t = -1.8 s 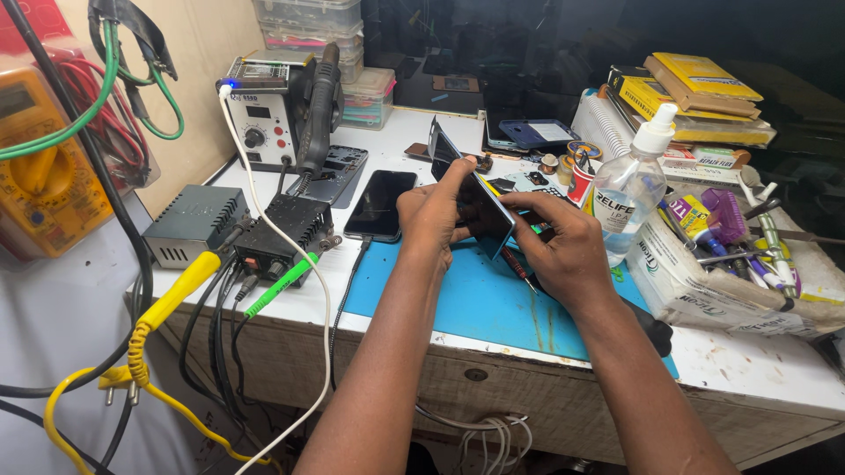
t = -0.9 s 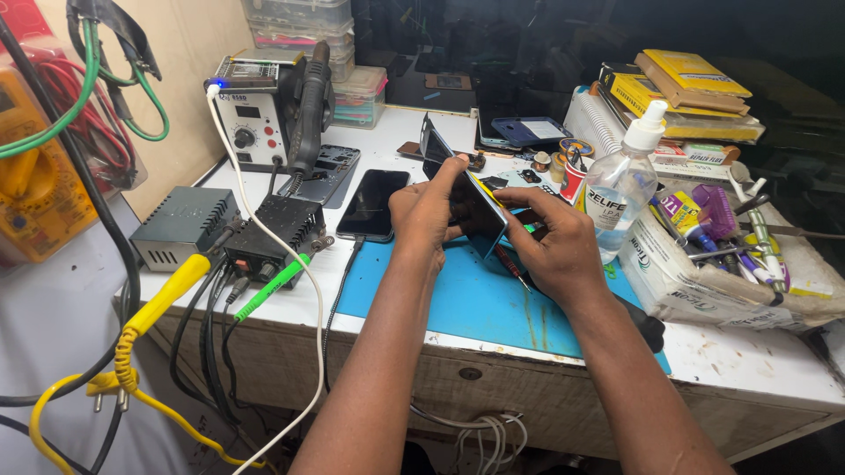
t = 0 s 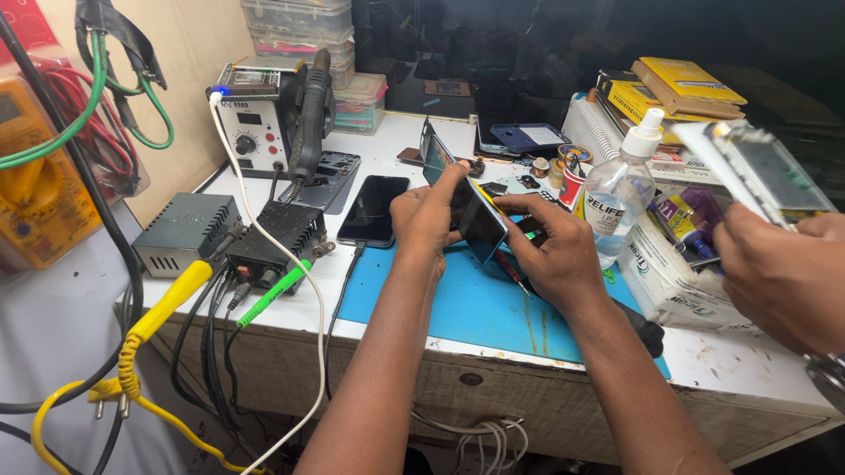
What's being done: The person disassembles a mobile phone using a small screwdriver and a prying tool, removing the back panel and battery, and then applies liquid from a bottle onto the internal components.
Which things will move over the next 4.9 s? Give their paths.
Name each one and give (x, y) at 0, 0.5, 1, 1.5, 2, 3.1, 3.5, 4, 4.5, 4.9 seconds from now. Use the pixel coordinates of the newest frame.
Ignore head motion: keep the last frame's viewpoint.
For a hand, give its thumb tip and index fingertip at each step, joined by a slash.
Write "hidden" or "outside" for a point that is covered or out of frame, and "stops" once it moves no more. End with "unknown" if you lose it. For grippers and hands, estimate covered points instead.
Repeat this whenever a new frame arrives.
opened smartphone with black flap: (469, 203) (473, 202) (453, 212) (478, 220) (483, 230) (488, 251) (486, 252) (487, 257) (451, 209) (452, 215)
silver phone battery with yellow edges: hidden hidden hidden (478, 223) (484, 231) (490, 251) (489, 255) (490, 259) (453, 206) (463, 204)
left hand: (462, 164)/(460, 190) (459, 154)/(449, 184) (472, 159)/(474, 181) (444, 142)/(501, 181) (465, 146)/(520, 197) (505, 179)/(531, 224) (512, 182)/(529, 230) (517, 187)/(529, 235) (414, 149)/(461, 178) (419, 157)/(460, 177)
right hand: (506, 226)/(499, 200) (510, 218)/(505, 196) (492, 226)/(494, 205) (521, 202)/(523, 194) (515, 212)/(516, 201) (507, 217)/(508, 202) (510, 215)/(515, 207) (512, 218)/(521, 215) (481, 240)/(488, 215) (482, 231)/(484, 215)

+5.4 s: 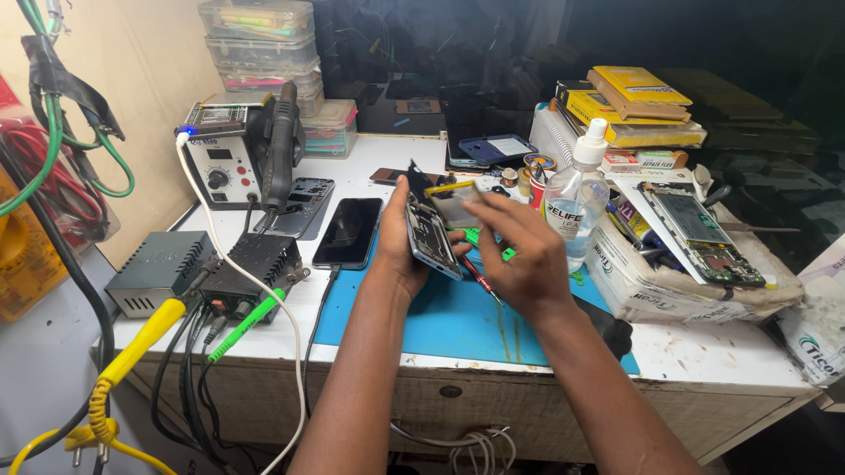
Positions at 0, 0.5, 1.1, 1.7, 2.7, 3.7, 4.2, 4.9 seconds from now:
opened smartphone with black flap: (430, 237) (398, 243) (400, 274) (409, 278) (436, 288) (456, 286) stops
silver phone battery with yellow edges: (456, 205) (493, 182) (421, 160) (405, 178) (426, 170) stops
left hand: (402, 177)/(452, 190) (341, 205)/(384, 204) (337, 239)/(390, 228) (356, 237)/(412, 225) (377, 222)/(451, 227) (421, 224)/(484, 266) (441, 232)/(492, 267) (420, 224)/(478, 244)
right hand: (477, 230)/(466, 204) (516, 206)/(508, 189) (446, 193)/(426, 166) (434, 186)/(413, 182) (463, 248)/(468, 227) (458, 254)/(467, 245) (464, 250)/(476, 248) (455, 260)/(453, 238)

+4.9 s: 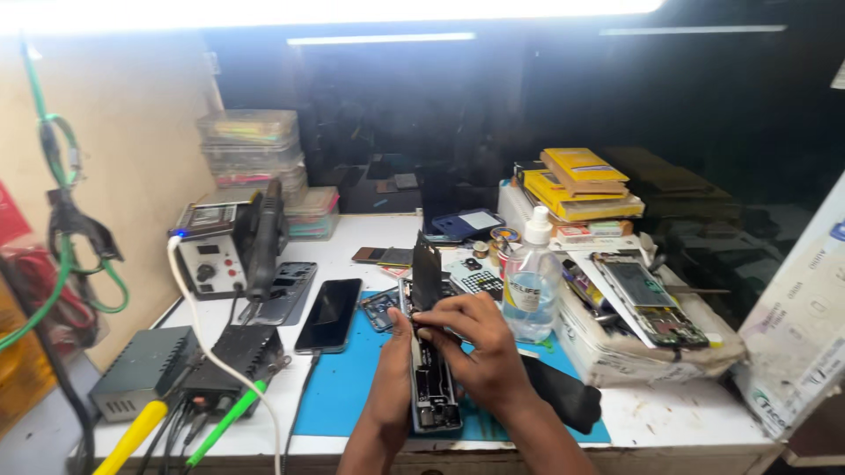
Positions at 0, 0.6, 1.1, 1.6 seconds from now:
opened smartphone with black flap: (430, 363) (423, 356) (416, 351) (419, 362)
left hand: (392, 305)/(447, 318) (385, 301)/(440, 327) (371, 301)/(425, 306) (380, 304)/(422, 314)
right hand: (425, 337)/(421, 317) (460, 324)/(443, 315) (416, 347)/(408, 310) (426, 349)/(421, 343)

